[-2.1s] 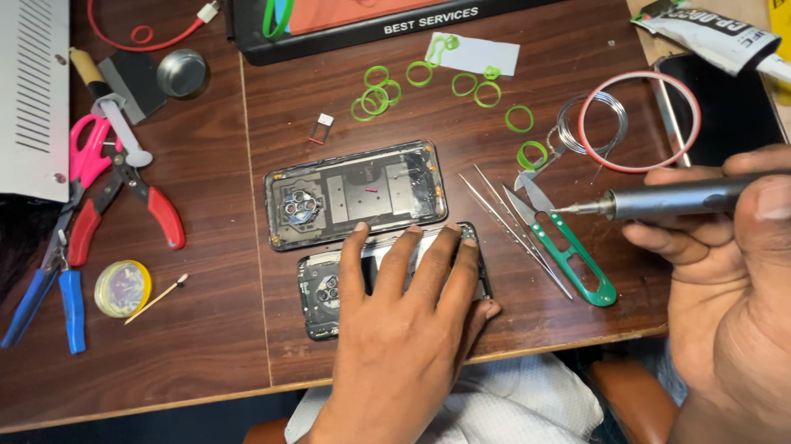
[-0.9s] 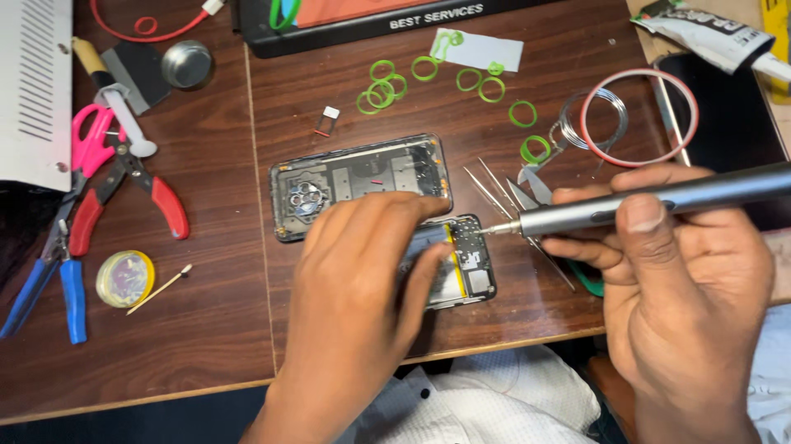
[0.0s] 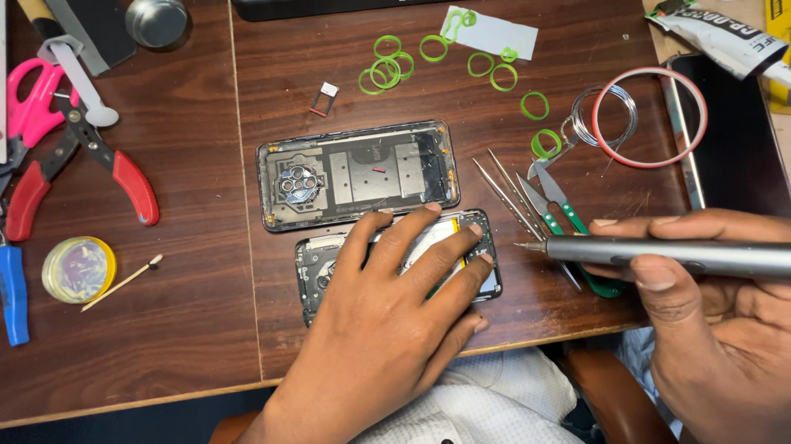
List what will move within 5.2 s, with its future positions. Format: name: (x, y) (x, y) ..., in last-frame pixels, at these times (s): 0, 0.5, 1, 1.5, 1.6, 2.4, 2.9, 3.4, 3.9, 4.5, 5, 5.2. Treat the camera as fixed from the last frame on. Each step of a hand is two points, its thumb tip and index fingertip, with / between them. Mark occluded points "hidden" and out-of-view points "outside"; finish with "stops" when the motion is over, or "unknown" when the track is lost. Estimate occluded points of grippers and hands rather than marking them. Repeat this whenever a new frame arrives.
gray pen-style electric screwdriver: (698, 257) (677, 240) (665, 225) (652, 183) (652, 183) (645, 184) (648, 198) (656, 185) (645, 163) (637, 169) (623, 148) (622, 148)
left hand: (482, 318)/(479, 264) (481, 315)/(481, 262) (468, 306)/(478, 262) stops
right hand: (642, 250)/(672, 219) (597, 244)/(616, 214) (560, 242)/(577, 210) (522, 242)/(548, 206) (524, 243)/(550, 207) (528, 241)/(551, 207) (526, 245)/(549, 211) (556, 219)/(576, 180) (549, 203)/(568, 162) (539, 202)/(559, 166) (513, 210)/(533, 174) (513, 209)/(534, 175)

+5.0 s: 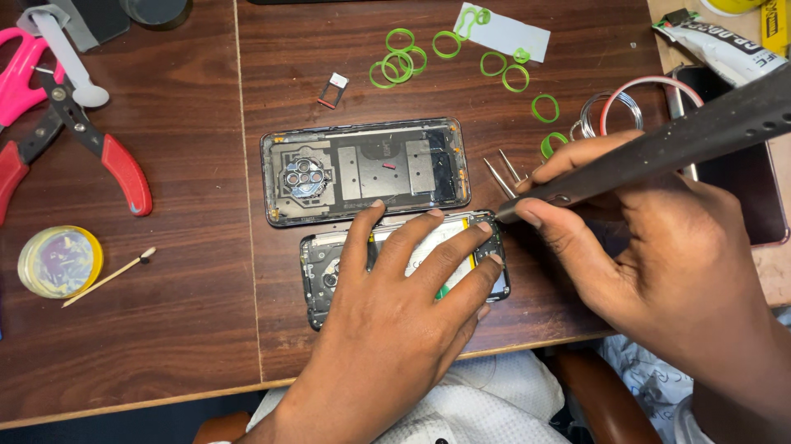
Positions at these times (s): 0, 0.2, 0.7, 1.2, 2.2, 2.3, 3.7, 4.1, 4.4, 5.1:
gray pen-style electric screwdriver: (649, 155) (647, 155) (646, 150) (652, 152) (658, 92) (672, 100) (722, 252) (694, 305) (681, 308) (662, 323)
left hand: (477, 309)/(487, 268) (477, 309)/(487, 268) (478, 309)/(487, 268) (478, 309)/(485, 267) (456, 278)/(450, 252) (432, 238)/(418, 211) (470, 283)/(478, 247) (457, 323)/(489, 291) (453, 317)/(487, 292) (458, 311)/(487, 291)
right hand: (533, 213)/(555, 177) (532, 212)/(555, 178) (530, 209)/(553, 175) (535, 214)/(555, 183) (545, 128)/(550, 96) (573, 131)/(574, 105) (699, 255)/(702, 215) (618, 312)/(636, 277) (599, 311)/(619, 277) (554, 325)/(577, 281)

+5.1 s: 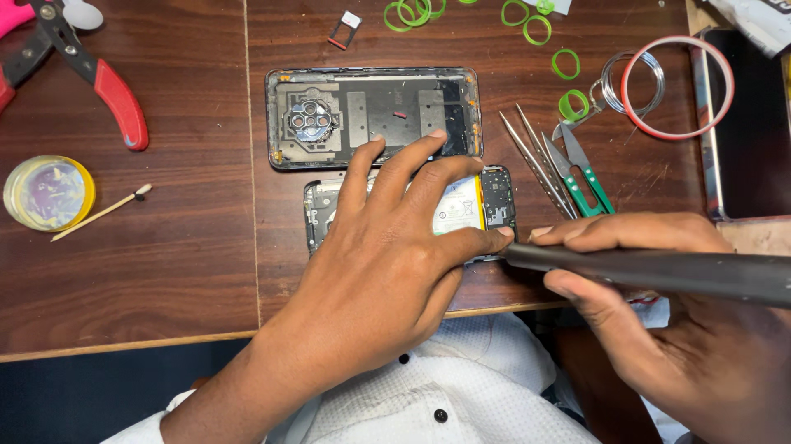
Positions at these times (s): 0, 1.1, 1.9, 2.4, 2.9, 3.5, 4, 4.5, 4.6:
gray pen-style electric screwdriver: (674, 273) (661, 248) (690, 199) (662, 40) (647, 62) (699, 90) (697, 126) (712, 153) (713, 153)
left hand: (464, 262)/(494, 244) (461, 258)/(495, 243) (460, 265)/(496, 237) (454, 274)/(467, 237) (422, 161)/(410, 147) (444, 173)/(429, 137) (464, 178)/(449, 172) (486, 198)/(477, 190) (491, 199)/(481, 188)
right hand: (562, 276)/(589, 232) (558, 263)/(573, 232) (622, 209)/(631, 173) (534, 88)/(544, 54) (535, 95)/(544, 64) (608, 109)/(599, 85) (613, 136)/(610, 111) (621, 163)/(627, 132) (624, 162)/(627, 133)

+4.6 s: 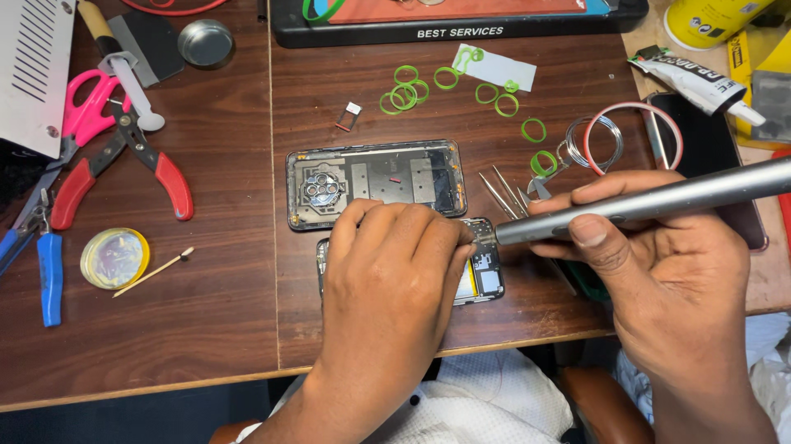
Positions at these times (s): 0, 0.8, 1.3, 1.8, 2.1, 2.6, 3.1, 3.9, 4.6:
gray pen-style electric screwdriver: (649, 203) (630, 180) (624, 183) (624, 183) (625, 183) (643, 199) (657, 216) (659, 204) (660, 214)
left hand: (472, 248)/(462, 240) (486, 296)/(475, 249) (485, 294)/(473, 248) (486, 295)/(472, 247) (485, 294)/(475, 248) (460, 244)/(447, 216) (476, 246)/(465, 229) (479, 257)/(472, 247) (477, 260)/(471, 251)
right hand: (579, 213)/(581, 188) (542, 211)/(549, 182) (539, 211)/(545, 184) (539, 210)/(547, 181) (540, 209)/(546, 184) (575, 214)/(586, 184) (593, 227)/(603, 195) (626, 201)/(615, 185) (628, 210)/(628, 189)

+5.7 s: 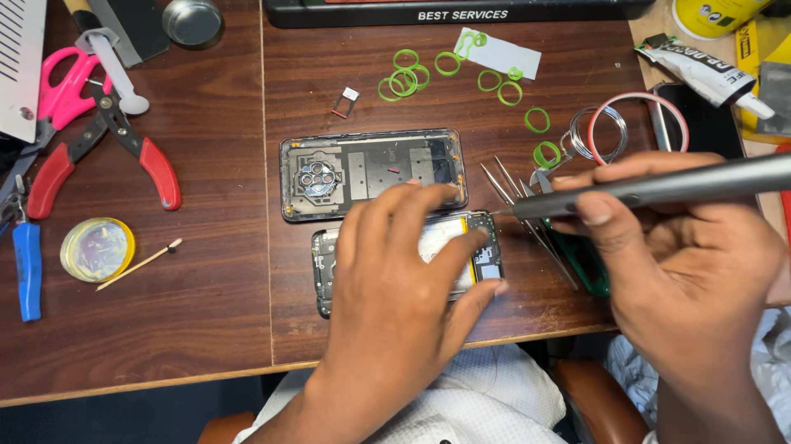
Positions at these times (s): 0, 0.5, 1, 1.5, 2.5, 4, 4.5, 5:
gray pen-style electric screwdriver: (661, 189) (626, 171) (618, 138) (612, 132) (617, 112) (658, 193) (660, 202) (657, 238)
left hand: (499, 289)/(476, 233) (498, 290)/(473, 244) (489, 302)/(472, 243) (490, 304)/(472, 243) (490, 304)/(473, 245) (474, 249)/(467, 245) (486, 268)/(473, 239) (480, 304)/(464, 235)
right hand: (588, 194)/(608, 170) (537, 196)/(551, 171) (502, 205)/(519, 176) (502, 202)/(521, 176) (516, 170)/(525, 141) (630, 193)/(611, 179) (642, 201)/(621, 187) (590, 245)/(612, 215)

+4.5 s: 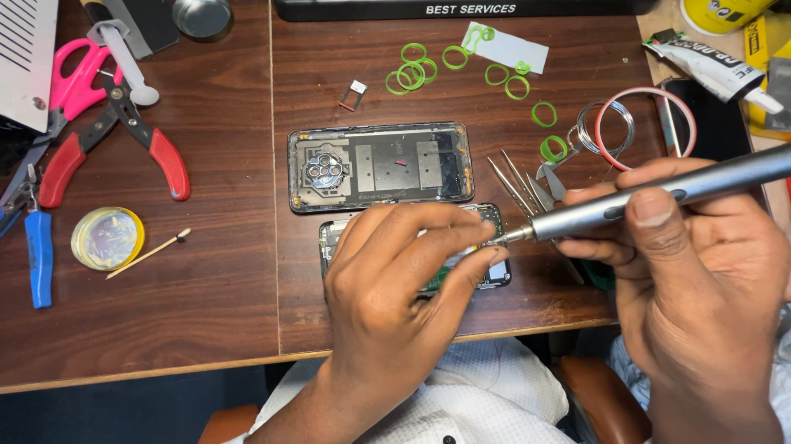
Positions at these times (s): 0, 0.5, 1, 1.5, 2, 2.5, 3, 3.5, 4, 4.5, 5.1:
gray pen-style electric screwdriver: (667, 194) (664, 229) (649, 230) (641, 216) (634, 205) (637, 200) (634, 197) (668, 218) (703, 224) (685, 257) (673, 272)
left hand: (494, 257)/(482, 228) (487, 294)/(471, 227) (485, 297)/(461, 226) (486, 297)/(463, 218) (482, 300)/(455, 213) (379, 209)/(366, 180) (371, 173)/(371, 157) (398, 182)/(395, 176) (436, 225)/(425, 225) (474, 273)/(465, 258) (491, 286)/(468, 275)
right hand: (650, 192)/(629, 179) (597, 236)/(620, 207) (564, 243)/(576, 218) (527, 258)/(543, 227) (522, 254)/(537, 218) (524, 252)/(539, 217) (532, 250)/(542, 221) (597, 226)/(617, 196) (661, 215)/(675, 193) (669, 252)/(670, 241) (645, 265)/(651, 250)

